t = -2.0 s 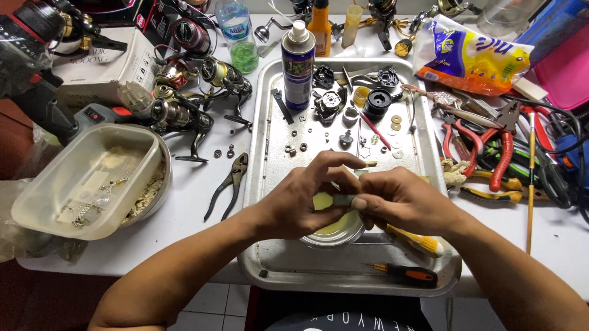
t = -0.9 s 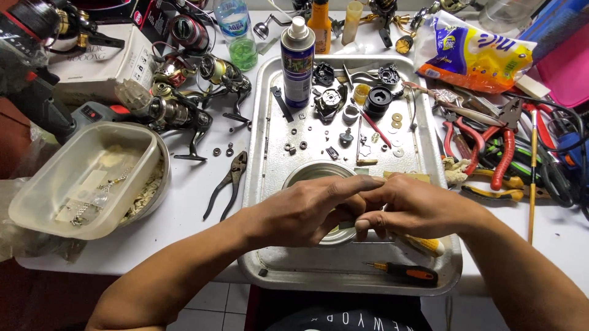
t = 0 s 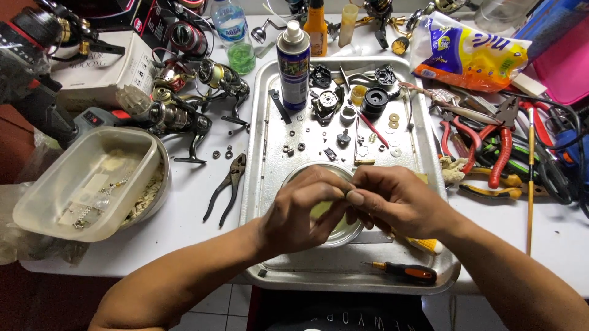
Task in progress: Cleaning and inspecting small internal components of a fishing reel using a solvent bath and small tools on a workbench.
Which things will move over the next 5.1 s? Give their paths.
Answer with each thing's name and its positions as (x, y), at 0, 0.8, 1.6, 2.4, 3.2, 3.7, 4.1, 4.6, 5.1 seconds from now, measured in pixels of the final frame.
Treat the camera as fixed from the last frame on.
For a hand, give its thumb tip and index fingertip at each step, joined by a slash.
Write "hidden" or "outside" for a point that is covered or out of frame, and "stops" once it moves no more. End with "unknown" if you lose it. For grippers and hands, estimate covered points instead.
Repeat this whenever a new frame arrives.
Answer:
small green sandpaper strip: hidden (344, 192) (362, 172) (340, 193) (345, 189) (343, 192) (342, 194) (340, 194) (344, 197)
left hand: (356, 199)/(343, 196) (350, 193)/(335, 189) (337, 178)/(317, 160) (348, 192)/(336, 185) (344, 188)/(327, 181) (349, 193)/(339, 194) (348, 193)/(334, 185) stops
right hand: (350, 195)/(347, 207) (353, 192)/(348, 203) (371, 169)/(359, 182) (350, 195)/(344, 207) (353, 194)/(345, 208) (350, 195)/(347, 209) (351, 195)/(344, 208) (350, 193)/(342, 208) (352, 198)/(345, 211)

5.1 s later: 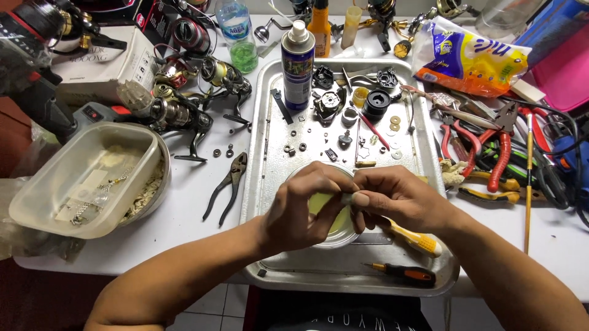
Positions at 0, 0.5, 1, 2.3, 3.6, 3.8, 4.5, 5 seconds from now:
small green sandpaper strip: (347, 198) (361, 187) (344, 193) (353, 185) (351, 175) (353, 165) (362, 174) (349, 192)
small silver metal bushing: hidden (342, 174) hidden hidden hidden (356, 195) (356, 184) hidden
left hand: (351, 193)/(338, 188) (340, 176)/(318, 146) (352, 196)/(337, 178) (347, 177)/(349, 171) (343, 173)/(350, 167) (353, 189)/(354, 167) (349, 183)/(356, 174) (349, 191)/(353, 176)
right hand: (355, 198)/(347, 212) (369, 186)/(360, 200) (352, 190)/(351, 209) (360, 190)/(356, 184) (356, 181)/(351, 165) (364, 173)/(359, 165) (378, 175)/(372, 169) (365, 193)/(358, 183)

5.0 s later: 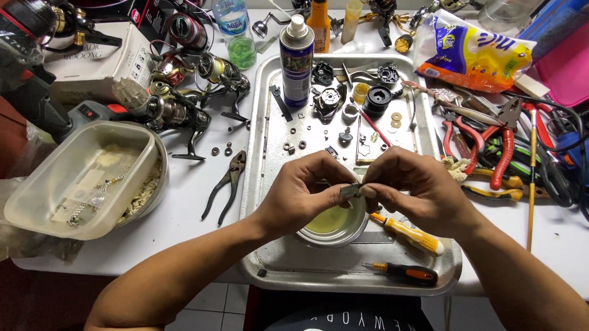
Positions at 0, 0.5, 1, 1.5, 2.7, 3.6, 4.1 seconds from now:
small green sandpaper strip: (351, 190) (342, 204) (347, 198) (345, 198) (347, 203) (345, 206) (349, 203)
left hand: (350, 190)/(354, 175) (356, 201)/(359, 191) (353, 197)/(355, 188) (353, 197)/(354, 190) (356, 204)/(355, 196) stops
right hand: (367, 192)/(360, 182) (360, 207)/(359, 189) (363, 199)/(360, 195) (363, 198)/(360, 194) (361, 202)/(360, 197) stops

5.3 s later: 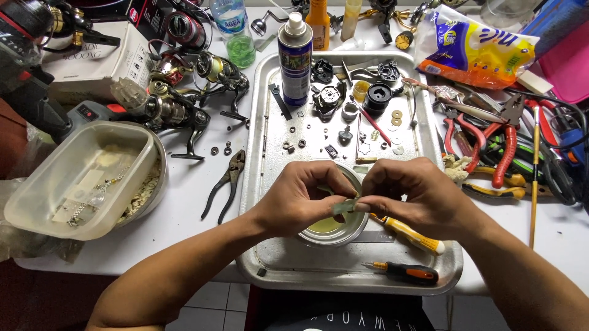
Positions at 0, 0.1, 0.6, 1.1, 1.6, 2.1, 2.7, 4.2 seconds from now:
small green sandpaper strip: (343, 208) (341, 209) (345, 205) (345, 205) (365, 167) (342, 203) (347, 205) (340, 202)
left hand: (349, 203)/(355, 195) (350, 203)/(356, 195) (351, 204)/(357, 196) (351, 203)/(357, 195) (350, 195)/(354, 183) (353, 204)/(350, 173) stops
right hand: (360, 205)/(361, 201) (359, 206)/(360, 202) (362, 201)/(363, 199) (360, 204)/(359, 201) (379, 175)/(378, 172) (361, 205)/(361, 195) (360, 204)/(361, 195) (360, 203)/(356, 198)

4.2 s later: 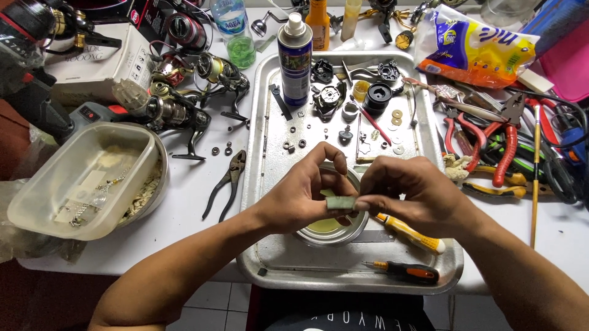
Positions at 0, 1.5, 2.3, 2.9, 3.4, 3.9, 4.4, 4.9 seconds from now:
small green sandpaper strip: (341, 202) (337, 203) (353, 170) (340, 191) (346, 198) (356, 179) (365, 162) (353, 181)
small silver metal bushing: hidden hidden (352, 193) (349, 183) (354, 182) (352, 181) (348, 175) hidden
left hand: (354, 209)/(346, 174) (351, 204)/(345, 170) (347, 195)/(336, 164) (347, 197)/(330, 170) (353, 188)/(355, 168) (349, 190)/(353, 167) (346, 187)/(346, 157) (353, 194)/(342, 164)
right hand: (360, 203)/(356, 197) (353, 207)/(351, 198) (378, 178)/(372, 164) (358, 195)/(358, 187) (362, 190)/(354, 182) (362, 188)/(352, 180) (381, 168)/(378, 158) (370, 184)/(365, 177)

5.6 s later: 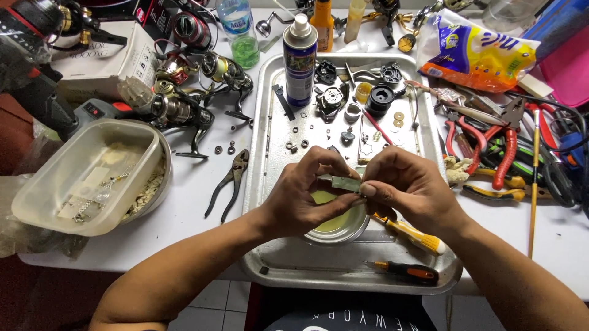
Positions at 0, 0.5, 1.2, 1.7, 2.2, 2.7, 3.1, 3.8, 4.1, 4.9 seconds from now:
small green sandpaper strip: (345, 183) (353, 191) (361, 190) (352, 197) (352, 199) (363, 186) (354, 187) (348, 183) (349, 179) (378, 145)
small silver metal bushing: hidden hidden hidden hidden hidden (359, 197) hidden hidden hidden (355, 171)
left hand: (357, 198)/(344, 171) (356, 200)/(337, 173) (355, 201)/(346, 185) (358, 205)/(363, 194) (354, 198)/(359, 197) (350, 200)/(348, 181) (355, 199)/(342, 177) (355, 192)/(359, 184) (352, 190)/(339, 169) (346, 172)/(356, 158)
right hand: (368, 188)/(364, 178) (373, 191)/(364, 188) (384, 187)/(377, 186) (369, 195)/(365, 188) (370, 200)/(367, 192) (387, 182)/(378, 177) (372, 188)/(366, 177) (367, 185)/(365, 177) (369, 183)/(362, 174) (397, 152)/(395, 150)

